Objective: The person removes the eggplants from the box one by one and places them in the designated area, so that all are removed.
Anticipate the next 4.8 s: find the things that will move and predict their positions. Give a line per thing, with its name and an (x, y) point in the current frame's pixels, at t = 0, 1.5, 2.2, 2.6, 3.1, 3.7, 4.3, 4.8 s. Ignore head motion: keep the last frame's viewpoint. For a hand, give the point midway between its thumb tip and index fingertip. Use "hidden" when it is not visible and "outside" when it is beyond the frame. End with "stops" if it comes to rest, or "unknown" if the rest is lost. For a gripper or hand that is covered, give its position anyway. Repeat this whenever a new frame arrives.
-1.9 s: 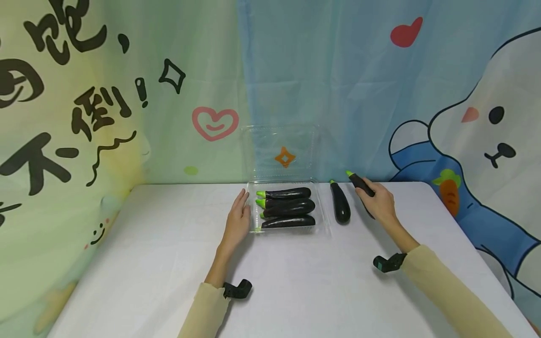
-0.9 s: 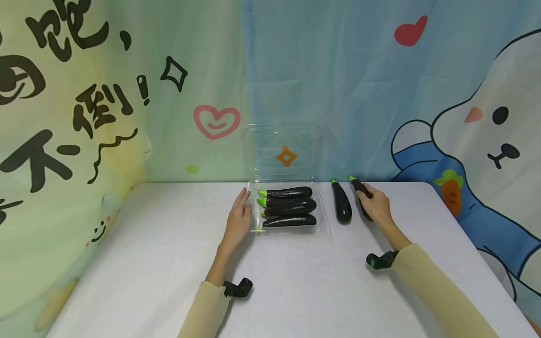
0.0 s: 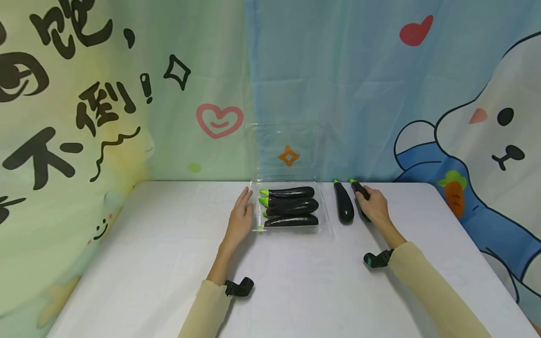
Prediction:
dark purple eggplant: (290, 210) (290, 210) (290, 210) (290, 210) (290, 212) (289, 209) (296, 201) (307, 194)
right hand: (366, 189) (332, 184) (295, 195) (287, 200) (284, 204) (286, 207) (292, 200) (305, 192)

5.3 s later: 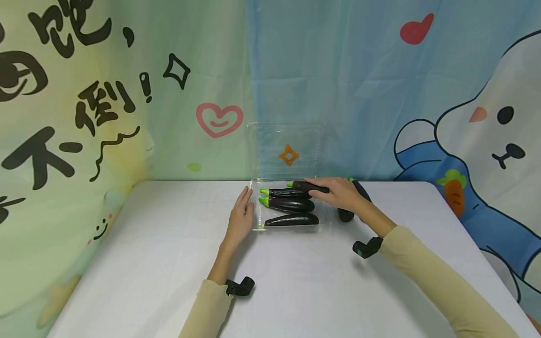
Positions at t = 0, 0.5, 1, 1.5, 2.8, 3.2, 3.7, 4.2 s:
dark purple eggplant: (316, 190) (327, 183) (340, 183) (363, 183) (389, 192) (385, 194) (383, 195) (380, 196)
right hand: (313, 186) (324, 179) (336, 178) (361, 176) (389, 183) (386, 184) (384, 185) (382, 187)

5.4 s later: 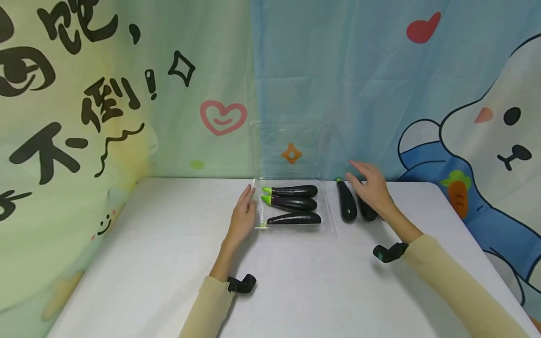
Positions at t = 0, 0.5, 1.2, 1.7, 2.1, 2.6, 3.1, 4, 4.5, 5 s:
dark purple eggplant: (294, 219) (294, 219) (294, 219) (294, 218) (294, 218) (293, 218) (296, 212) (323, 227) (327, 228) (333, 227)
right hand: (353, 169) (303, 196) (285, 210) (284, 214) (282, 217) (282, 215) (288, 207) (315, 222) (320, 221) (329, 219)

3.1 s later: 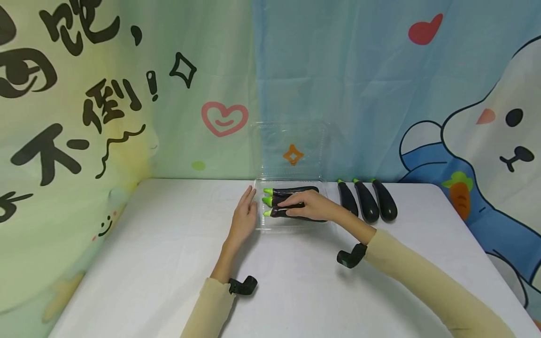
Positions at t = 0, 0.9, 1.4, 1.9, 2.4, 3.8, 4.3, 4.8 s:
dark purple eggplant: (298, 213) (324, 229) (328, 230) (334, 228) (348, 225) (371, 250) (366, 254) (364, 256)
right hand: (289, 209) (316, 223) (321, 223) (331, 221) (345, 217) (373, 236) (368, 243) (365, 246)

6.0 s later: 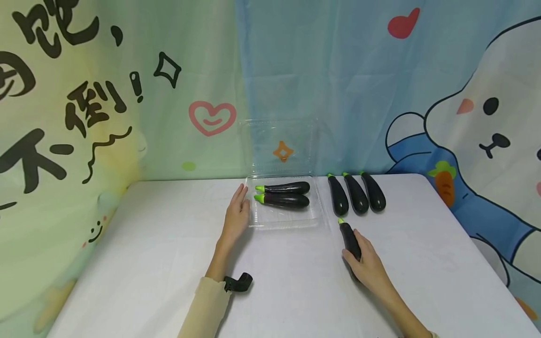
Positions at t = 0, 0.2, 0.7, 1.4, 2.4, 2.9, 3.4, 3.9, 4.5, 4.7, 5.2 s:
right hand: (354, 237) (353, 237) (351, 236) (335, 230) (305, 218) (296, 200) (286, 192) (283, 196) (277, 201) stops

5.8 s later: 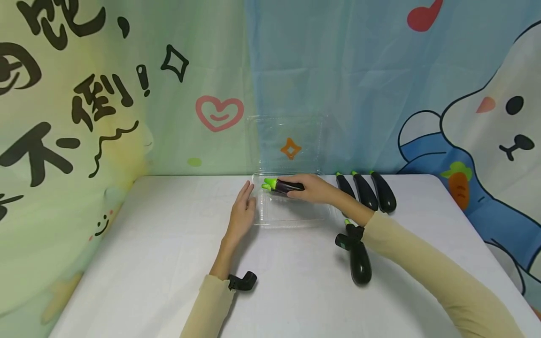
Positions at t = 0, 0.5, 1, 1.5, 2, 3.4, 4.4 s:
eggplant with large green cap: (295, 190) (311, 195) (340, 211) (353, 218) (362, 222) (383, 240) (394, 241)
right hand: (289, 186) (305, 191) (332, 203) (345, 210) (353, 212) (376, 221) (385, 225)

